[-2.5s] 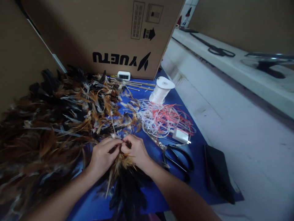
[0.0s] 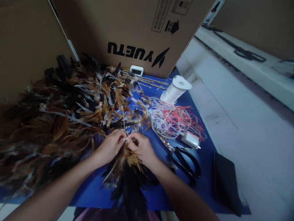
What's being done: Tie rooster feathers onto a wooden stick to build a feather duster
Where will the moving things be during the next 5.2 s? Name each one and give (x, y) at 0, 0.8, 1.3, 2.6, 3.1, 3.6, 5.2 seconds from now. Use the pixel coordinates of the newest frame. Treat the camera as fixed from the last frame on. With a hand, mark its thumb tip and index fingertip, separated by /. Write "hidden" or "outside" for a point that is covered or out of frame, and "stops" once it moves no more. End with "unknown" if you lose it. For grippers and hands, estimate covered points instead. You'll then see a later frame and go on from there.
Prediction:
feather duster on wooden stick: (128, 166) (127, 167) (126, 166) (128, 165) (128, 165) (127, 165) (139, 157)
left hand: (124, 138)/(127, 141) (124, 138)/(125, 141) (124, 138)/(125, 142) (124, 142)/(126, 142) (123, 141)/(125, 142) (122, 142)/(123, 144) (123, 138)/(131, 137)
right hand: (130, 140)/(127, 141) (129, 140)/(127, 142) (128, 140)/(127, 141) (129, 138)/(128, 140) (128, 138)/(127, 140) (131, 140)/(130, 141) (143, 130)/(139, 132)

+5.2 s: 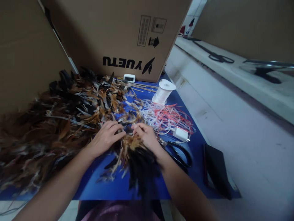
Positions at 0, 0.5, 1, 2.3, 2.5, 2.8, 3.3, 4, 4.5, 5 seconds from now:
feather duster on wooden stick: (133, 150) (94, 99) (85, 78) (25, 62) (30, 64) outside (31, 58) (75, 78) (77, 83) (105, 95)
long black feather: hidden hidden hidden (12, 93) (16, 91) outside (6, 87) (59, 96) (83, 105) (95, 120)
right hand: (135, 127)/(132, 129) (130, 127)/(128, 125) (118, 131)/(116, 137) (98, 172)/(89, 160) (89, 191)/(79, 178) (92, 144)/(90, 140) (53, 170)/(49, 167) (99, 147)/(98, 146) (86, 166)/(90, 161) (122, 153)/(124, 152)

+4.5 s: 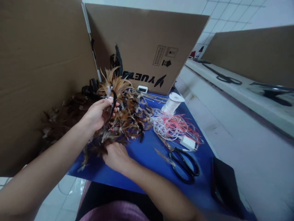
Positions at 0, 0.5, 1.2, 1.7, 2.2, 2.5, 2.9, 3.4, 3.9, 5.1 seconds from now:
feather duster on wooden stick: (114, 86) (128, 97) (133, 105) (128, 103) (115, 93) (125, 96) (135, 106) (141, 112) (141, 113) (107, 88)
long black feather: (113, 101) (118, 114) (124, 121) (124, 124) (140, 97) hidden hidden hidden hidden hidden
small brown feather tuft: hidden (131, 140) (150, 120) (134, 130) (144, 104) (148, 109) (155, 115) (149, 119) (148, 119) hidden
left hand: (113, 102)/(113, 102) (125, 108)/(127, 110) (135, 120)/(134, 117) (135, 119)/(132, 115) (121, 110)/(116, 104) (125, 112)/(123, 108) (136, 119)/(132, 116) (141, 126)/(142, 125) (142, 127)/(143, 129) (116, 106)/(115, 109)
right hand: (103, 152)/(105, 150) (134, 145)/(136, 146) (148, 126)/(150, 128) (129, 131)/(129, 130) (140, 105)/(144, 107) (148, 107)/(150, 110) (153, 116)/(151, 114) (145, 120)/(145, 120) (143, 122)/(143, 122) (132, 126)/(131, 127)

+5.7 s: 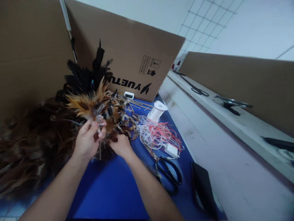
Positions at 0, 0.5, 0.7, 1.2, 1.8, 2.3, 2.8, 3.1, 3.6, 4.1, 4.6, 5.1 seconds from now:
feather duster on wooden stick: (91, 103) (92, 102) (93, 104) (113, 113) (127, 123) (127, 123) (126, 122) (130, 126) (132, 127) stops
left hand: (99, 122)/(101, 122) (100, 123)/(101, 123) (102, 123)/(103, 123) (115, 129)/(117, 129) (124, 138)/(127, 140) (125, 139)/(124, 142) (123, 137)/(122, 141) (123, 140)/(125, 134) (126, 140)/(126, 148) (126, 141)/(128, 146) (127, 143)/(125, 150) (127, 142)/(123, 149)
right hand: (107, 141)/(109, 142) (103, 140)/(107, 141) (105, 140)/(107, 138) (130, 132)/(130, 132) (126, 137)/(128, 140) (126, 139)/(129, 138) (123, 138)/(125, 135) (123, 138)/(125, 132) (126, 137)/(127, 134) (127, 139)/(128, 138) (126, 141)/(127, 134) (126, 141)/(127, 137)

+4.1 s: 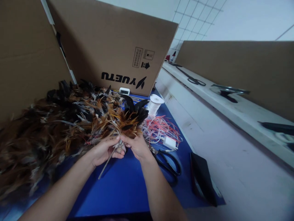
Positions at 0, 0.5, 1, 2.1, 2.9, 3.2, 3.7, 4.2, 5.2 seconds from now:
feather duster on wooden stick: (127, 124) (127, 124) (127, 124) (91, 122) (81, 116) (26, 98) outside (32, 99) (120, 132)
left hand: (122, 138)/(125, 142) (123, 139)/(122, 146) (123, 139)/(120, 146) (92, 138)/(95, 146) (81, 137)/(83, 146) (39, 127)/(43, 136) outside/(13, 140) (40, 129)/(47, 137) (116, 147)/(114, 155)
right hand: (122, 136)/(123, 135) (121, 138)/(122, 130) (121, 138)/(123, 134) (96, 140)/(99, 139) (82, 138)/(88, 132) (82, 159)/(81, 159) (57, 156)/(51, 154) (89, 141)/(88, 142) (123, 147)/(122, 148)

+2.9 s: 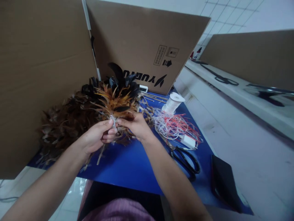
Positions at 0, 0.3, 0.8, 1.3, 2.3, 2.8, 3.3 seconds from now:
feather duster on wooden stick: (116, 103) (86, 85) (64, 73) (89, 86) (143, 121) stops
left hand: (114, 120)/(116, 127) (90, 108)/(93, 114) (73, 104)/(80, 112) (91, 109)/(95, 115) (140, 133)/(137, 140) (140, 135)/(136, 142) (140, 136)/(134, 142)
right hand: (117, 120)/(120, 117) (111, 140)/(110, 140) (92, 134)/(88, 133) (117, 125)/(116, 127) (146, 134)/(144, 135) (143, 134)/(144, 136) (143, 133)/(143, 135)

